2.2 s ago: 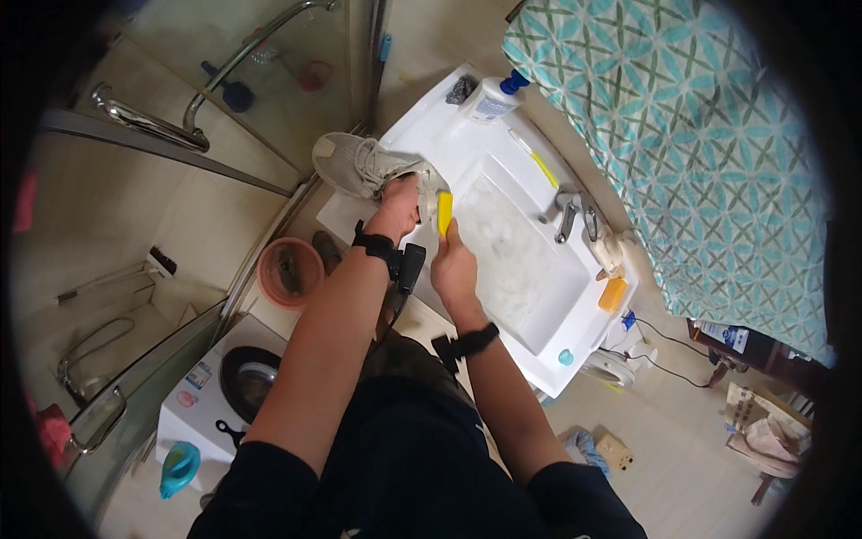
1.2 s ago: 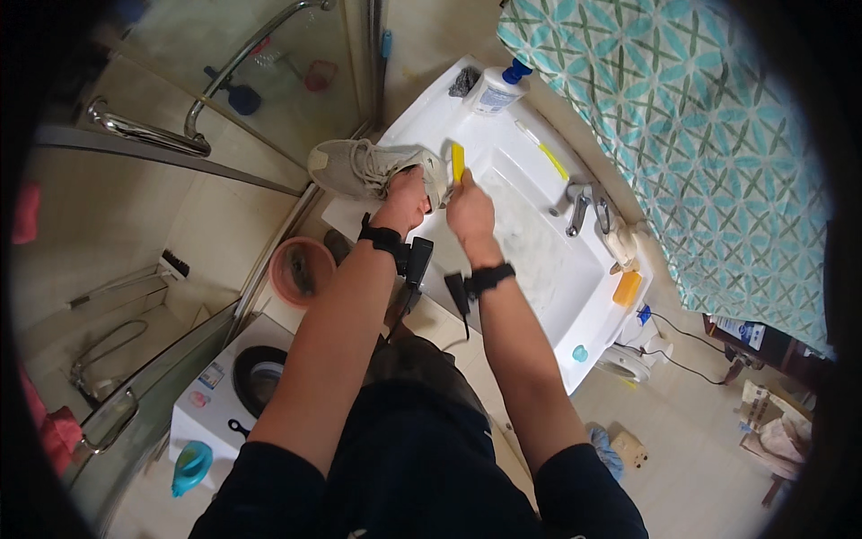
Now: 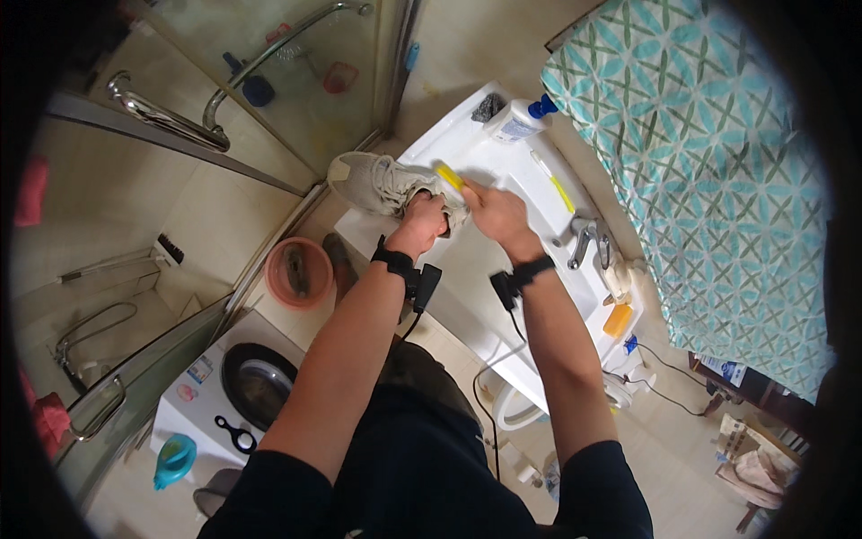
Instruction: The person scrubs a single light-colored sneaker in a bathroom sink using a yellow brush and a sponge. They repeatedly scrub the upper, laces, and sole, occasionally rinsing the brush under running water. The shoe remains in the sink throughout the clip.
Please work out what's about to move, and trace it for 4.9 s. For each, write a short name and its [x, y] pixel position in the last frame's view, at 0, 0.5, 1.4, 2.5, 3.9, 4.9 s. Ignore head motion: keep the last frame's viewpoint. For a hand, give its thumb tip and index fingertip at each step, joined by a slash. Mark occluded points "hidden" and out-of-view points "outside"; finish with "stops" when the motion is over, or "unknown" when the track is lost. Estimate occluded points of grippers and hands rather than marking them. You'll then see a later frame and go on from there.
yellow scrub brush: [453, 178] [416, 168] [418, 171] [451, 180] [423, 176] [482, 232]
left hand: [441, 194]/[442, 201] [443, 199]/[443, 204] [443, 200]/[440, 205] [444, 197]/[440, 205] [443, 198]/[440, 206] [474, 217]/[447, 203]
right hand: [466, 195]/[464, 183] [452, 193]/[447, 179] [453, 193]/[445, 180] [462, 191]/[455, 179] [459, 193]/[451, 182] [486, 246]/[481, 237]

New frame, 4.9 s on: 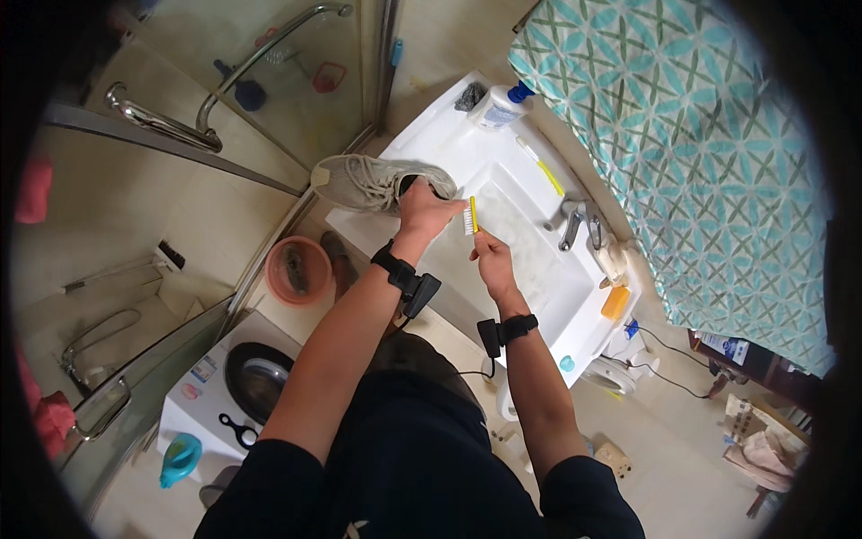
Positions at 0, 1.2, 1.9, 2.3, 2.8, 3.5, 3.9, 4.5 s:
yellow scrub brush: [471, 218] [434, 170] [440, 207] [449, 208] [509, 239] [432, 200] [438, 186] [449, 181]
left hand: [462, 203]/[435, 191] [429, 189]/[440, 173] [429, 186]/[435, 176] [429, 179]/[434, 175] [424, 167]/[434, 172] [408, 149]/[442, 163] [428, 163]/[437, 168] [428, 169]/[433, 183]
right hand: [475, 232]/[471, 224] [442, 206]/[449, 178] [445, 208]/[455, 185] [447, 215]/[458, 196] [504, 250]/[508, 245] [438, 223]/[444, 193] [439, 206]/[451, 179] [448, 208]/[458, 187]

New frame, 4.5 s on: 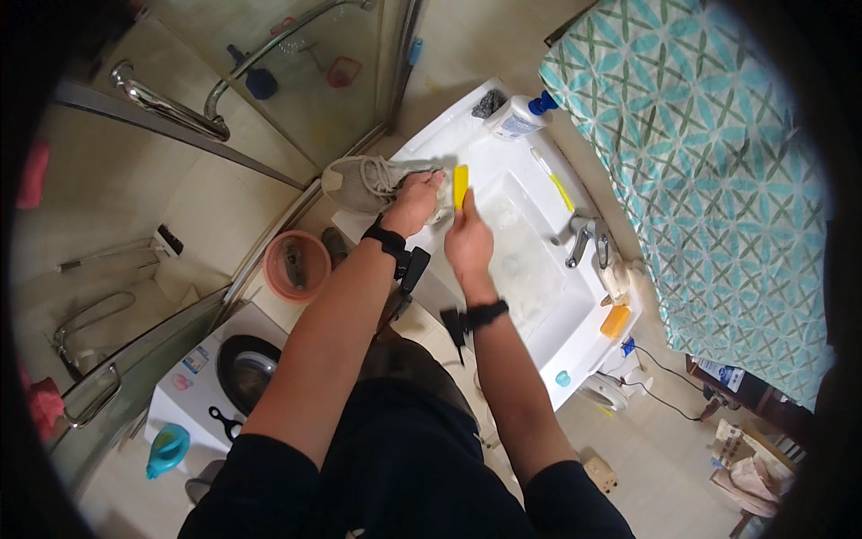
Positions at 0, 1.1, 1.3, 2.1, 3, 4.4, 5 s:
light gray sneaker: [384, 182] [386, 182] [387, 182] [383, 179] [385, 182] [441, 194] [441, 207]
yellow scrub brush: [461, 189] [464, 206] [467, 202] [464, 169] [453, 214] [484, 239] [491, 224]
right hand: [458, 216]/[470, 196] [456, 222]/[469, 203] [461, 227]/[456, 224] [457, 194]/[450, 209] [450, 208]/[449, 228] [476, 253]/[470, 267] [485, 238]/[479, 255]

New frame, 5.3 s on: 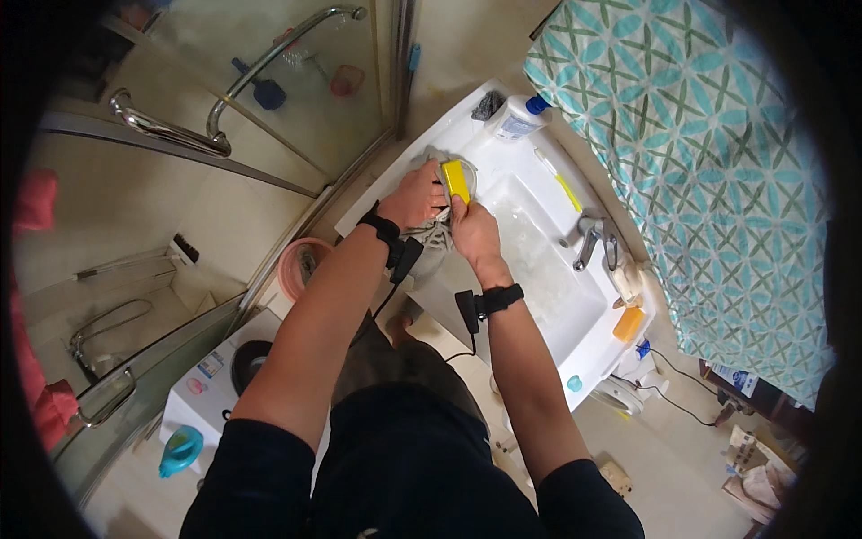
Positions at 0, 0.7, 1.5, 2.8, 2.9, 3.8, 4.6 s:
light gray sneaker: [435, 226] [442, 223] [444, 225] [445, 219] stops
yellow scrub brush: [457, 183] [470, 175] [468, 172] [469, 163] [470, 191] [474, 217] [474, 212]
left hand: [439, 164]/[451, 179] [451, 175]/[447, 188] [450, 173]/[454, 185] [449, 171]/[450, 187] [450, 172]/[449, 189] [454, 178]/[451, 190] [454, 181]/[452, 193]
right hand: [459, 209]/[465, 226] [467, 198]/[471, 221] [467, 199]/[473, 219] [468, 192]/[472, 210] [468, 204]/[473, 222] [468, 211]/[473, 233] [472, 221]/[477, 242]

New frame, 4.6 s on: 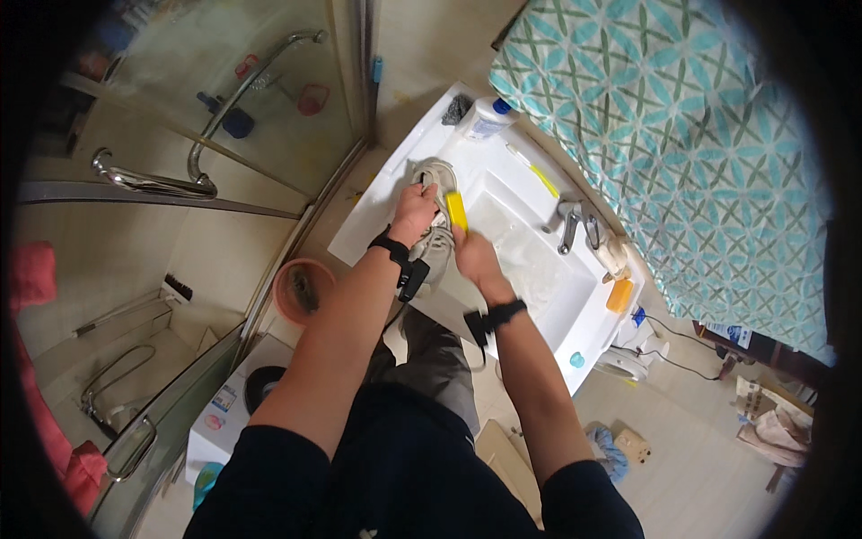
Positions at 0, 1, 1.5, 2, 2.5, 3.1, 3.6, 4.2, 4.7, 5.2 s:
yellow scrub brush: [457, 213] [443, 192] [438, 186] [450, 215] [449, 208] [451, 175] [460, 229] [454, 182] [450, 232] [509, 259]
left hand: [433, 186]/[433, 198] [430, 179]/[430, 191] [421, 172]/[432, 187] [416, 171]/[429, 188] [424, 174]/[430, 196] [430, 175]/[437, 194] [429, 178]/[438, 197] [427, 176]/[434, 198] [427, 176]/[435, 194] [456, 215]/[443, 210]
right hand: [456, 222]/[463, 242] [449, 216]/[457, 234] [444, 213]/[456, 229] [446, 217]/[462, 234] [446, 214]/[462, 234] [451, 201]/[459, 220] [455, 225]/[465, 244] [456, 207]/[460, 228] [450, 249]/[458, 268] [508, 271]/[506, 286]

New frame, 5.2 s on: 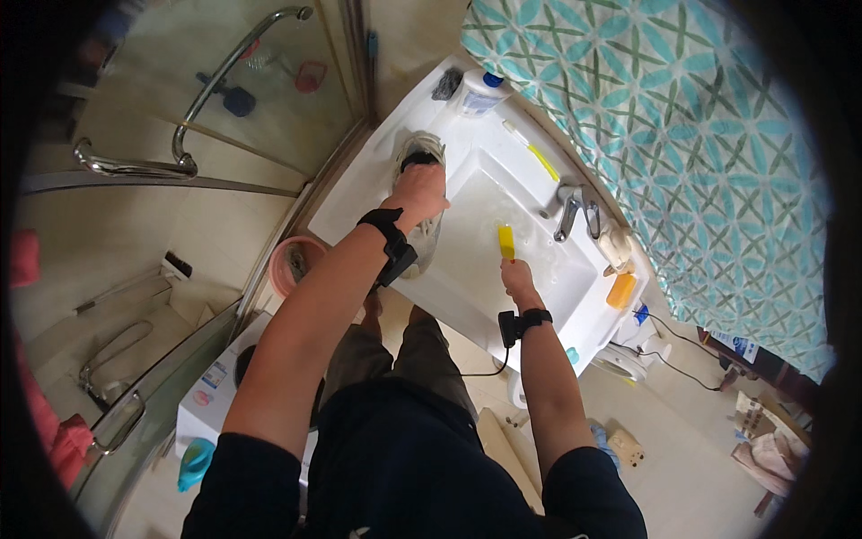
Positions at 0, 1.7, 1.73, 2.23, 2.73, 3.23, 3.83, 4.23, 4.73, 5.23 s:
light gray sneaker: [423, 212] [419, 207] [420, 206] [422, 208] [423, 206] [424, 204] [427, 206] [421, 202] [432, 187] [435, 185]
yellow scrub brush: [506, 244] [440, 157] [440, 166] [440, 199] [445, 201] [448, 190] [458, 230] [506, 247] [478, 216] [473, 211]
left hand: [444, 194]/[432, 189] [427, 160]/[426, 176] [427, 159]/[425, 176] [424, 153]/[424, 172] [424, 154]/[427, 171] [423, 154]/[423, 174] [443, 166]/[434, 174] [435, 169]/[424, 175] [421, 161]/[429, 168] [418, 176]/[425, 181]
right hand: [504, 257]/[502, 272] [441, 194]/[448, 208] [441, 197]/[447, 211] [440, 200]/[448, 215] [442, 203]/[453, 217] [446, 208]/[456, 223] [467, 246]/[469, 261] [509, 260]/[510, 270] [486, 231]/[486, 243] [471, 220]/[478, 232]

